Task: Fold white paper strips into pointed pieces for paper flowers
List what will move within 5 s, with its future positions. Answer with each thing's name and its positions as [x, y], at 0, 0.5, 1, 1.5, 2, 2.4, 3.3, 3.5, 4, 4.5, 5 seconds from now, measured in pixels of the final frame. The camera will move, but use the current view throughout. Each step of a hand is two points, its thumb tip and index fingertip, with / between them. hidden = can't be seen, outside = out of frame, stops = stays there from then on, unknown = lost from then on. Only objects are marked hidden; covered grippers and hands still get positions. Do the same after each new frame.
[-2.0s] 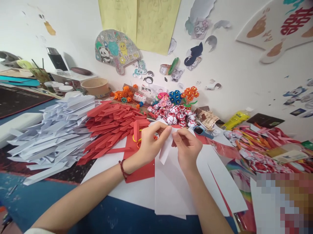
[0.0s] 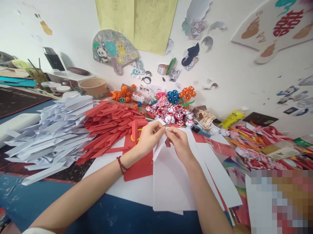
small white paper strip: [159, 146] [163, 143] [168, 139] [175, 136] [187, 131] [175, 131] [170, 129] [170, 129] [168, 132] stops
left hand: [165, 128]/[164, 134] [169, 129]/[166, 137] [172, 131]/[168, 140] [174, 135]/[168, 144] [171, 133]/[169, 142] [174, 140]/[174, 133] [170, 135]/[168, 127] [170, 136]/[167, 127] [173, 133]/[168, 137] stops
right hand: [167, 131]/[167, 137] [171, 129]/[170, 135] [175, 127]/[174, 131] [183, 124]/[182, 129] [197, 123]/[196, 127] [179, 125]/[179, 130] [176, 126]/[175, 135] [176, 126]/[175, 134] [174, 128]/[171, 135] stops

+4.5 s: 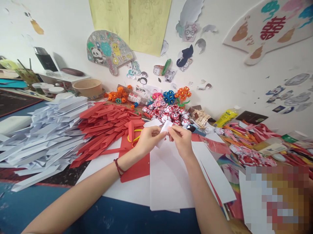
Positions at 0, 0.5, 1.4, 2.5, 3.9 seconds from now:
small white paper strip: [164, 132] [164, 132] [164, 133] [164, 133] [172, 131]
right hand: [169, 128]/[168, 135] [169, 128]/[168, 136] [167, 129]/[169, 135] [168, 129]/[169, 135] [175, 125]/[175, 131]

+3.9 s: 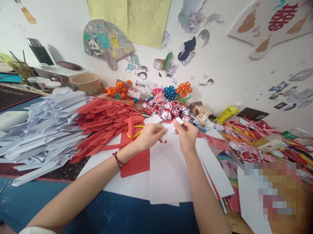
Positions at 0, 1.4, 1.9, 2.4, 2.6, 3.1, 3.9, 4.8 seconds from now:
small white paper strip: [172, 127] [172, 126] [175, 124] [177, 123] [177, 123] [174, 125] [165, 141] [163, 137]
left hand: [169, 130]/[166, 138] [167, 131]/[165, 136] [168, 128]/[166, 134] [165, 130]/[164, 133] [162, 131]/[163, 133] [162, 127]/[161, 130] [157, 128]/[158, 131] [153, 124]/[155, 127]
right hand: [176, 121]/[175, 127] [165, 126]/[167, 130] [168, 125]/[169, 128] [170, 123]/[170, 127] [174, 121]/[175, 126] [170, 123]/[170, 124] [161, 131]/[159, 132] [163, 133]/[163, 136]

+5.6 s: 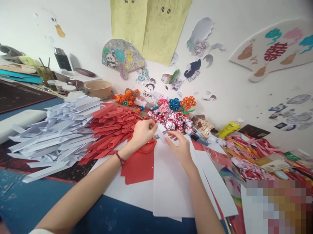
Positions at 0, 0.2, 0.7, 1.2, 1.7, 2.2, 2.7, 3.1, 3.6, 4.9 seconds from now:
small white paper strip: [163, 135] [164, 138] [165, 136] [165, 145] [169, 165] stops
left hand: [156, 125]/[154, 130] [159, 128]/[157, 134] [167, 133]/[166, 130] [163, 135]/[160, 139] [165, 151]/[162, 154] [166, 151]/[164, 154] [166, 150]/[165, 150] [165, 151]/[164, 156] [167, 152]/[166, 156] [167, 153]/[165, 156]
right hand: [168, 138]/[168, 133] [161, 141]/[162, 132] [166, 138]/[165, 132] [168, 139]/[172, 148] [172, 152]/[178, 162] [174, 152]/[175, 155] [175, 153]/[173, 155] [175, 152]/[171, 153] [175, 155]/[170, 154] [173, 155]/[167, 155]

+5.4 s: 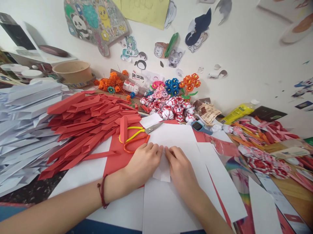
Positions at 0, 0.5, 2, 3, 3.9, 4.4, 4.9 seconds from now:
small white paper strip: [162, 167] [163, 167] [163, 167] [162, 168] [161, 167] [160, 169] [164, 160]
left hand: [157, 155]/[161, 150] [156, 155]/[162, 148] [157, 154]/[160, 150] [157, 155]/[159, 153] [153, 157]/[155, 158] [161, 149]/[156, 148] [165, 145]/[164, 146]
right hand: [169, 155]/[163, 156] [170, 156]/[163, 153] [168, 155]/[163, 157] [170, 157]/[163, 150] [170, 157]/[169, 164] [171, 155]/[169, 161] [177, 152]/[175, 155]

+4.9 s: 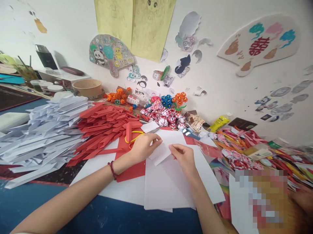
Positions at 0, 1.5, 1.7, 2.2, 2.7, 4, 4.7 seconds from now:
small white paper strip: [160, 153] [159, 162] [159, 160] [167, 139] [159, 163] [162, 166] [161, 164]
left hand: [161, 141]/[161, 143] [166, 149]/[165, 153] [165, 147]/[164, 151] [158, 138]/[155, 140] [159, 149]/[156, 151] [159, 151]/[155, 157] [159, 149]/[155, 154]
right hand: [170, 146]/[168, 150] [169, 147]/[169, 150] [170, 146]/[171, 150] [178, 142]/[177, 145] [163, 150]/[166, 157] [164, 152]/[165, 156] [167, 153]/[162, 153]

